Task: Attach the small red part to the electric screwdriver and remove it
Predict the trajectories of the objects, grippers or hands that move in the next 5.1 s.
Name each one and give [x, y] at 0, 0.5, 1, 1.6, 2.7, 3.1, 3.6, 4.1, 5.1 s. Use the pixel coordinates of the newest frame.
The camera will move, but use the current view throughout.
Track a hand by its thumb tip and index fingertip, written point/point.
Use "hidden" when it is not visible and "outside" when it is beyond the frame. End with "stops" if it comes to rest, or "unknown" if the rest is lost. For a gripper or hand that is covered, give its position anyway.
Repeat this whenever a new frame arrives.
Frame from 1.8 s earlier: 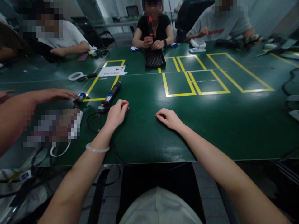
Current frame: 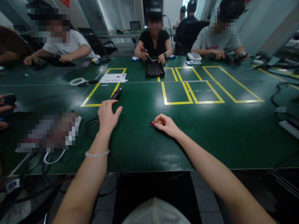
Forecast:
black and blue electric screwdriver: [114, 99] [110, 102] [111, 102] [137, 106] [161, 114] [161, 114] [148, 108] [116, 102] [108, 104]
small red part: [152, 123] [152, 122] [152, 123] [152, 122] [152, 123] [153, 123] hidden hidden [120, 109]
left hand: [121, 108]/[118, 103] [112, 113]/[101, 112] [113, 114]/[104, 112] [135, 119]/[128, 113] [154, 128]/[150, 118] [154, 126]/[149, 118] [139, 120]/[134, 112] [113, 113]/[106, 112] [121, 111]/[121, 109]

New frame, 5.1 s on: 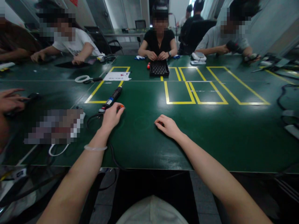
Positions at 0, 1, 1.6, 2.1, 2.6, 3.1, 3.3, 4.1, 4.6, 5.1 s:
black and blue electric screwdriver: [111, 100] [111, 100] [111, 100] [111, 100] [111, 100] [111, 100] [111, 100] [115, 101] [141, 105] [160, 113]
small red part: [122, 106] [162, 111] [153, 121] stops
left hand: [124, 109]/[123, 107] [151, 122]/[155, 116] [151, 124]/[152, 122] [152, 125]/[152, 123] [150, 125]/[150, 124] [147, 123]/[150, 120] [129, 109]/[128, 104] [116, 111]/[108, 110] [138, 117]/[133, 112] [152, 126]/[149, 117]
right hand: [157, 124]/[155, 125] [163, 112]/[163, 112] [154, 123]/[155, 121] [153, 125]/[153, 122] [153, 126]/[152, 123] [155, 126]/[153, 123] [155, 125]/[154, 122] [154, 126]/[155, 123] [154, 125]/[154, 122] [153, 126]/[153, 125]

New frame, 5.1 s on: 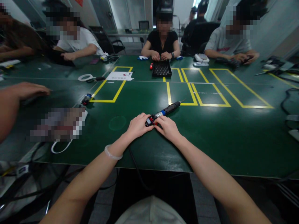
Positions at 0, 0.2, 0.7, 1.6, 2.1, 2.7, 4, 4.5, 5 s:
black and blue electric screwdriver: [163, 113] [162, 113] [162, 113] [159, 110] [130, 101] [120, 98] stops
left hand: [153, 126]/[151, 117] [153, 126]/[151, 117] [153, 128]/[151, 117] [148, 122]/[145, 112] [125, 111]/[119, 108] [118, 110]/[114, 105] [152, 125]/[153, 121] [152, 126]/[153, 124] [154, 127]/[152, 128]

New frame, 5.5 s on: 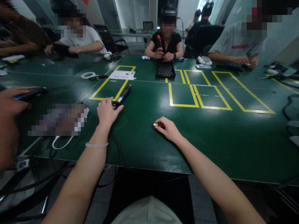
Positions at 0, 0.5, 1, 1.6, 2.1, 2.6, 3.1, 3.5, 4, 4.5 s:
black and blue electric screwdriver: [121, 97] [122, 98] [142, 104] [162, 115] [162, 114] [163, 114] [154, 110] [127, 100] [120, 97] [120, 97]
small red part: [155, 125] [154, 125] [154, 125] [154, 124] [154, 123] [155, 123] hidden hidden hidden [127, 104]
left hand: [123, 106]/[115, 99] [122, 110]/[114, 108] [138, 117]/[134, 111] [152, 128]/[151, 119] [152, 128]/[152, 119] [155, 126]/[151, 117] [144, 120]/[140, 111] [123, 110]/[116, 106] [116, 109]/[112, 105] [127, 105]/[126, 104]

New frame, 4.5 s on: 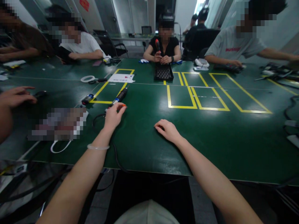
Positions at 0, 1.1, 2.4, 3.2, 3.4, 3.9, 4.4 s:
black and blue electric screwdriver: [118, 99] [118, 99] [118, 100] [149, 109] [156, 112] [160, 114] [160, 113]
small red part: [125, 106] [153, 125] stops
left hand: [125, 108]/[125, 106] [152, 127]/[153, 125] [117, 113]/[109, 109] [144, 122]/[140, 114] [150, 126]/[147, 117] [152, 128]/[150, 118] [153, 127]/[151, 119]

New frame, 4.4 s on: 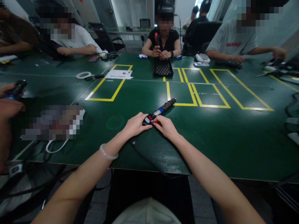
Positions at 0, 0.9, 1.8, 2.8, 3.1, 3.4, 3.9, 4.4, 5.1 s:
black and blue electric screwdriver: [159, 111] [140, 104] [120, 99] [118, 101] [118, 101] [118, 101] [119, 101] [123, 102] [158, 112]
left hand: [152, 126]/[150, 117] [134, 116]/[128, 109] [116, 106]/[114, 105] [152, 126]/[152, 122] [152, 125]/[152, 122] [151, 125]/[152, 122] [117, 112]/[109, 107] [122, 114]/[115, 109] [152, 126]/[149, 118]

